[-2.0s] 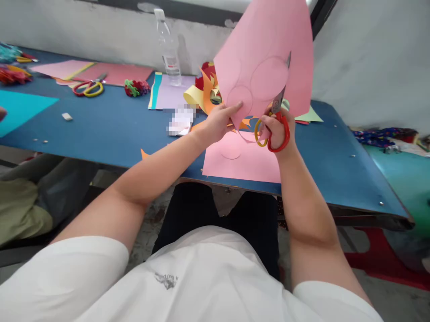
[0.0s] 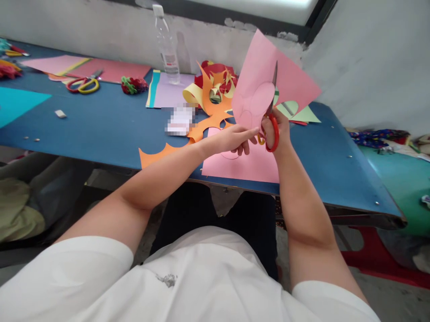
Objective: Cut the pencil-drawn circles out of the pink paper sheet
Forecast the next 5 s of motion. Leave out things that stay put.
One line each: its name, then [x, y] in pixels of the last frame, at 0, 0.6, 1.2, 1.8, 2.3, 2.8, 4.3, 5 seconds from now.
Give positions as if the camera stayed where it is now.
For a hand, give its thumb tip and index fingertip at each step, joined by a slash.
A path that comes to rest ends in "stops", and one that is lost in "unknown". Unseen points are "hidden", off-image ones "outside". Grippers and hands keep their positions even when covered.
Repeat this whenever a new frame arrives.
pink paper sheet with pencil-drawn circles: [269, 82] [253, 58] [249, 67] [239, 74] [235, 46] [242, 47] [255, 53] [258, 52]
scissors with red and yellow handles: [267, 111] [266, 112] [264, 112] [258, 117] [258, 118] [259, 116] [264, 114] [265, 114]
left hand: [266, 124]/[254, 145] [243, 99]/[234, 116] [240, 109]/[234, 115] [232, 108]/[220, 116] [226, 96]/[220, 108] [233, 88]/[227, 102] [241, 98]/[230, 109] [239, 100]/[230, 114]

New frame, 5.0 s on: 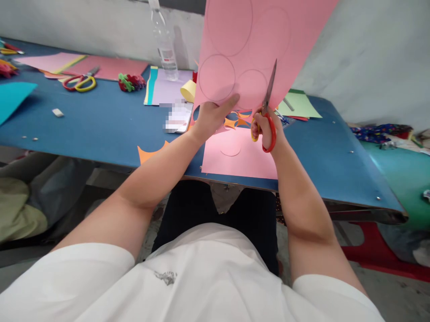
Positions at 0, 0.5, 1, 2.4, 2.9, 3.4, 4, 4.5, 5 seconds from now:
left hand: [238, 95]/[228, 110] [235, 93]/[222, 109] [234, 87]/[217, 108] [231, 77]/[219, 103] [230, 67]/[217, 97] [230, 67]/[216, 93] [227, 79]/[213, 90] stops
right hand: [248, 110]/[256, 118] [247, 110]/[256, 118] [245, 111]/[257, 118] [247, 112]/[256, 121] [246, 113]/[257, 122] [246, 113]/[256, 123] [245, 113]/[258, 124] [244, 114]/[259, 125] [242, 117]/[254, 122]

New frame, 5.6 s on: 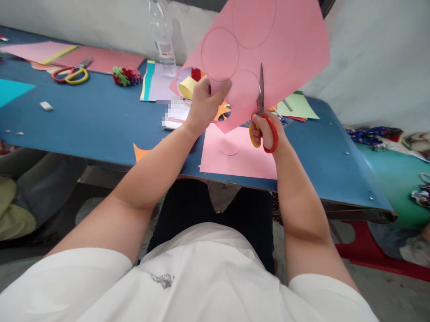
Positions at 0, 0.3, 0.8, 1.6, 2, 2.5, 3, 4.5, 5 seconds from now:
pink paper sheet with pencil-drawn circles: [262, 50] [261, 51] [260, 49] [259, 54] [258, 55] [261, 53] [283, 49] [258, 77] [268, 70]
left hand: [234, 83]/[219, 95] [235, 82]/[216, 94] [232, 76]/[213, 93] [229, 73]/[208, 89] [230, 70]/[208, 89] [225, 68]/[209, 85] [244, 92]/[233, 110] [238, 97]/[223, 90] [241, 96]/[225, 85]
right hand: [244, 111]/[256, 124] [244, 112]/[257, 124] [244, 113]/[257, 124] [244, 118]/[257, 125] [243, 116]/[257, 126] [243, 114]/[256, 125] [248, 109]/[255, 122] [241, 113]/[248, 119] unknown

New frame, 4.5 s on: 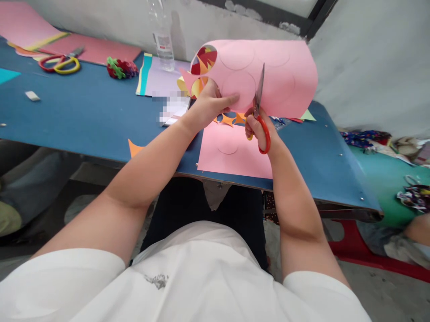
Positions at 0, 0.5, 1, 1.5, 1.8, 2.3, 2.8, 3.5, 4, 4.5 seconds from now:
pink paper sheet with pencil-drawn circles: [259, 76] [269, 69] [270, 66] [271, 63] [272, 60] [275, 59] [273, 60] [272, 63] stops

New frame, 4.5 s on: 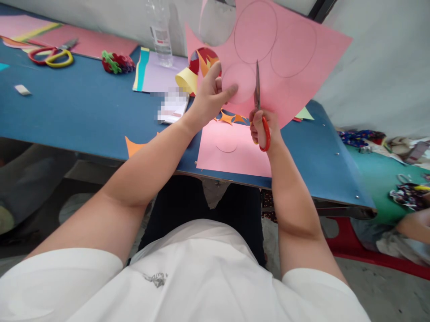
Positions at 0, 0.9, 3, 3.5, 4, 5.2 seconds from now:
pink paper sheet with pencil-drawn circles: [270, 63] [269, 64] [268, 64] [270, 63] [269, 69] [273, 71]
left hand: [240, 87]/[231, 76] [237, 83]/[234, 65] [238, 82]/[232, 65] [235, 74]/[228, 56] [237, 74]/[230, 59] [235, 78]/[231, 51]
right hand: [256, 106]/[252, 122] [254, 107]/[253, 124] [251, 108]/[252, 125] [252, 108]/[247, 122] [254, 108]/[246, 121] [254, 109]/[243, 119]

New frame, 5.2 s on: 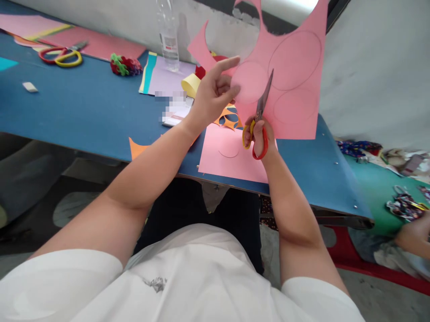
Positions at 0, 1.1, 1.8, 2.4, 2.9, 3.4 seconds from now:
right hand: [258, 118]/[246, 125] [256, 119]/[246, 127] [259, 116]/[249, 128] [261, 118]/[252, 130] stops

